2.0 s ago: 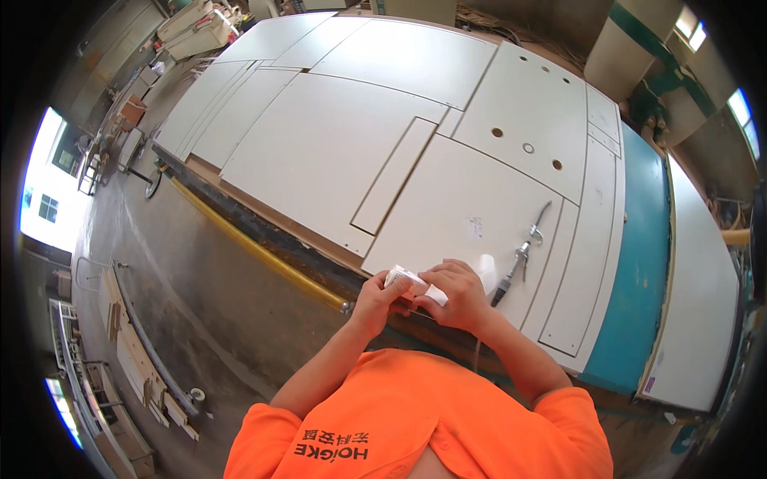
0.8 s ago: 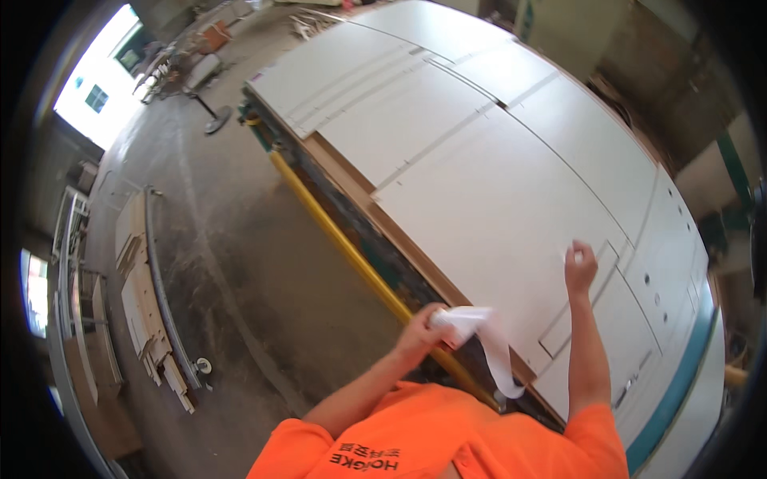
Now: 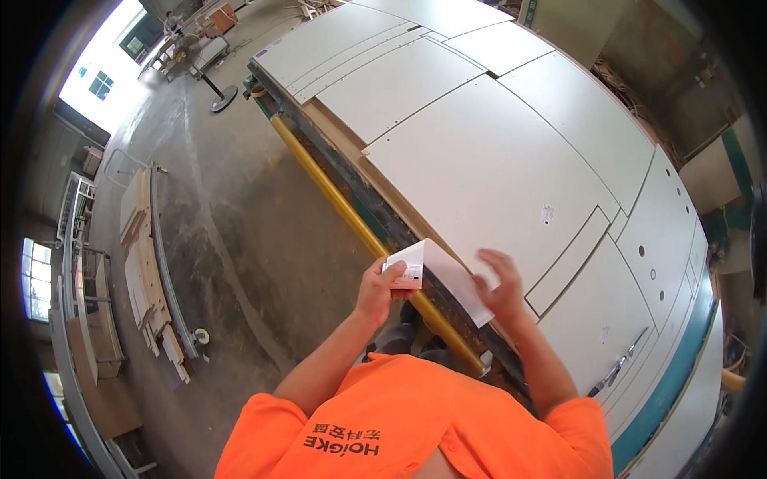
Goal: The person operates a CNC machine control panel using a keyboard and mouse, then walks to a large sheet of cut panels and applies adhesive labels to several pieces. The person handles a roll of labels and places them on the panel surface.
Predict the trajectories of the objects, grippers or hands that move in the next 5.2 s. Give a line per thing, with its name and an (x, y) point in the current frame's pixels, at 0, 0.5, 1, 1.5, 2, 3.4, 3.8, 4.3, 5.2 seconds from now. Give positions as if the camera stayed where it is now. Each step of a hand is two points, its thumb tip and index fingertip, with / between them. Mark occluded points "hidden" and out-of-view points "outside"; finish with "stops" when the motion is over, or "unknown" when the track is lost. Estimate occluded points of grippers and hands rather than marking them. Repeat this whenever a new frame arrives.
roll of white labels with trailing backing strip: (404, 271) (336, 236) (249, 219) (240, 171) (270, 111) (258, 91) (270, 85) (276, 76) (280, 85)
small white printed label: hidden hidden (226, 202) (396, 75) (385, 80) stops
small white printed label: hidden hidden hidden hidden hidden hidden hidden (266, 59) (321, 40)
left hand: (400, 261)/(406, 262) (321, 242)/(346, 239) (248, 224)/(259, 216) (234, 167)/(245, 169) (265, 103)/(275, 111) (255, 90)/(262, 93) (268, 82)/(276, 86) (275, 76)/(284, 82) (278, 84)/(282, 88)
right hand: (475, 279)/(481, 256) (346, 251)/(341, 238) (256, 214)/(260, 213) (408, 83)/(409, 83) (383, 110)/(396, 95) (358, 78)/(367, 74) (339, 87)/(356, 79) (273, 78)/(275, 72) (342, 51)/(343, 52)

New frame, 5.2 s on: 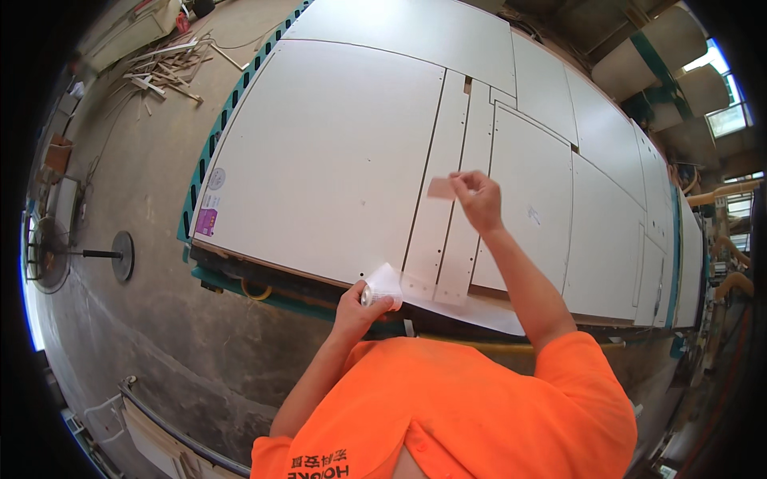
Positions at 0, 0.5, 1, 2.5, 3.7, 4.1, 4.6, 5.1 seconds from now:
roll of white labels with trailing backing strip: (381, 291) (353, 297) (360, 275) (334, 273) (363, 282) (432, 334) (500, 401) (559, 377)
small white printed label: hidden hidden hidden (340, 96) (385, 111) (385, 111) (385, 111) hidden
left hand: (390, 297)/(384, 291) (355, 298)/(353, 288) (359, 268)/(363, 263) (335, 284)/(338, 271) (351, 292)/(352, 268) (426, 347)/(415, 315) (497, 410)/(487, 387) (562, 385)/(556, 366)
right hand: (453, 184)/(453, 185) (432, 190)/(443, 170) (427, 230)/(435, 202) (358, 100)/(358, 101) (390, 312)/(387, 300) (453, 351)/(453, 344) (517, 391)/(512, 386) (603, 300)/(598, 301)

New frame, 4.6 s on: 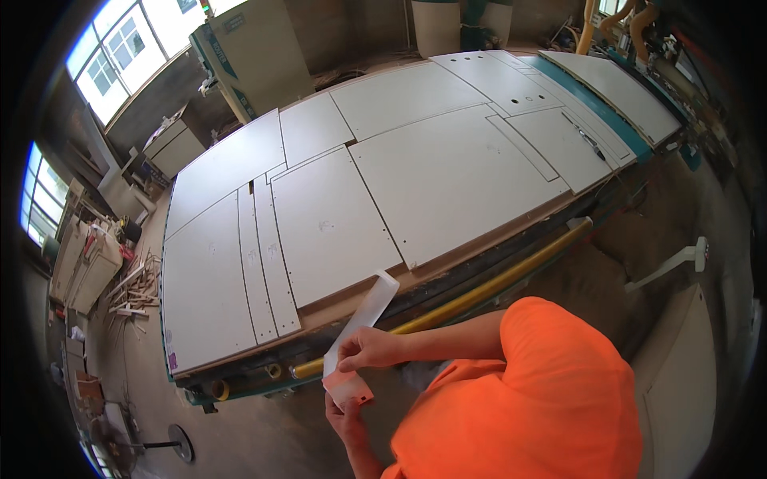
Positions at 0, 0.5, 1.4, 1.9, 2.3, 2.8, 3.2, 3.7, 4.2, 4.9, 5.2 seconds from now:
roll of white labels with trailing backing strip: (346, 388) (450, 329) (521, 210) (519, 185) (502, 173) (491, 175) (487, 182) (498, 205) (488, 172) (406, 208) (368, 237)
small white printed label: hidden (467, 216) (522, 103) stops
small white printed label: hidden hidden hidden hidden hidden (490, 172) (451, 122) (457, 107) (462, 94) stops
small white printed label: hidden hidden hidden hidden hidden hidden hidden hidden hidden (402, 194) (343, 148)
left hand: (346, 399)/(340, 381) (453, 335)/(436, 322) (522, 207)/(509, 210) (521, 182)/(514, 186) (494, 167)/(499, 174) (494, 173)/(488, 178) (494, 180)/(484, 183) (500, 203)/(493, 207) (486, 166)/(482, 172) (422, 210)/(408, 207) (374, 239)/(369, 237)
right hand: (340, 370)/(344, 368) (460, 217)/(460, 223) (519, 110)/(522, 110) (519, 122)/(521, 116) (521, 161)/(511, 149) (497, 169)/(493, 167) (453, 118)/(454, 120) (455, 107)/(457, 96) (489, 145)/(481, 136) (418, 198)/(416, 195) (352, 142)/(353, 144)

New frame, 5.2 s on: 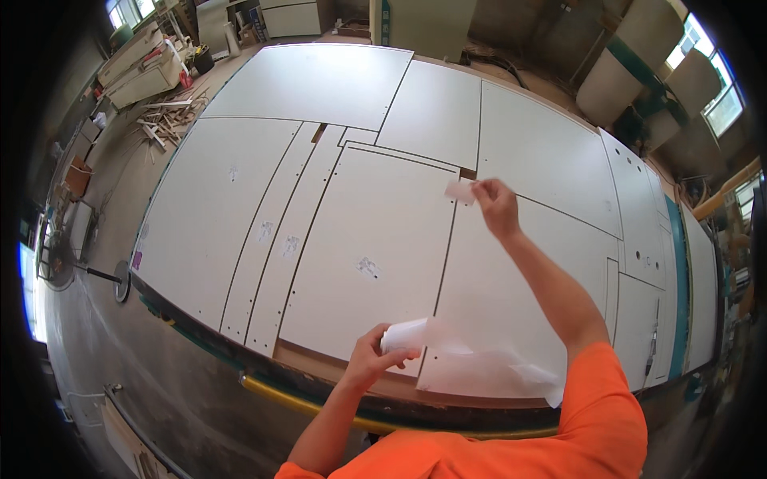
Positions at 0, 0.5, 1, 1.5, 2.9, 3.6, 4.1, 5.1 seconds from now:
roll of white labels with trailing backing strip: (405, 338) (350, 323) (360, 304) (317, 314) (263, 240) (242, 289) (288, 438) (141, 435)
small white printed label: (460, 192) (435, 142) (437, 136) (437, 136) (437, 136) (437, 136) (437, 136) hidden
small white printed label: hidden hidden hidden (305, 320) (346, 103) (342, 104) (342, 104) hidden
left hand: (410, 352)/(406, 333) (346, 330)/(351, 319) (352, 299)/(362, 296) (323, 317)/(325, 307) (258, 252)/(260, 236) (230, 281)/(251, 275) (277, 437)/(299, 405) (142, 427)/(144, 422)
right hand: (475, 187)/(474, 188) (429, 142)/(434, 132) (418, 227)/(412, 209) (341, 320)/(336, 316) (339, 124)/(355, 108) (342, 315)/(346, 297) (287, 429)/(276, 405) (130, 421)/(130, 418)

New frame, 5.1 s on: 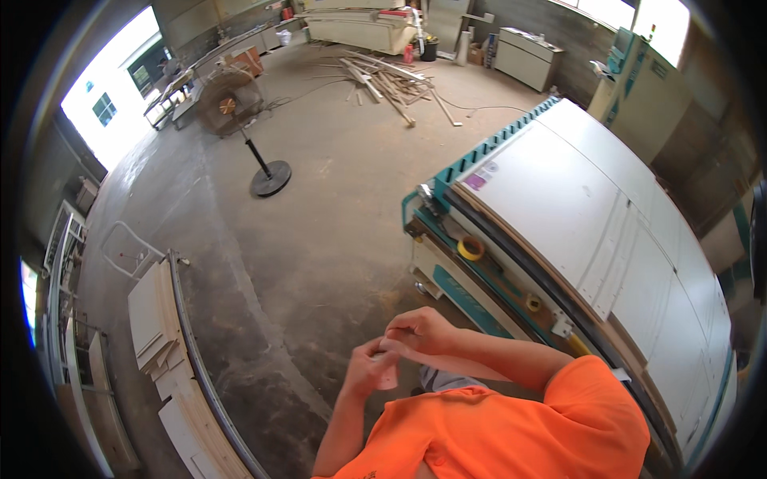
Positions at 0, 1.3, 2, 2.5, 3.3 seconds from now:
roll of white labels with trailing backing strip: (386, 363) (368, 91) (422, 53) (452, 43) (474, 26)
left hand: (396, 353)/(396, 347) (367, 90)/(364, 93) (420, 57)/(422, 60) (449, 43)/(453, 45) (472, 26)/(472, 27)
right hand: (394, 337)/(391, 334) (366, 89)/(366, 93) (426, 48)/(425, 45) (449, 41)/(451, 41) (478, 24)/(477, 27)

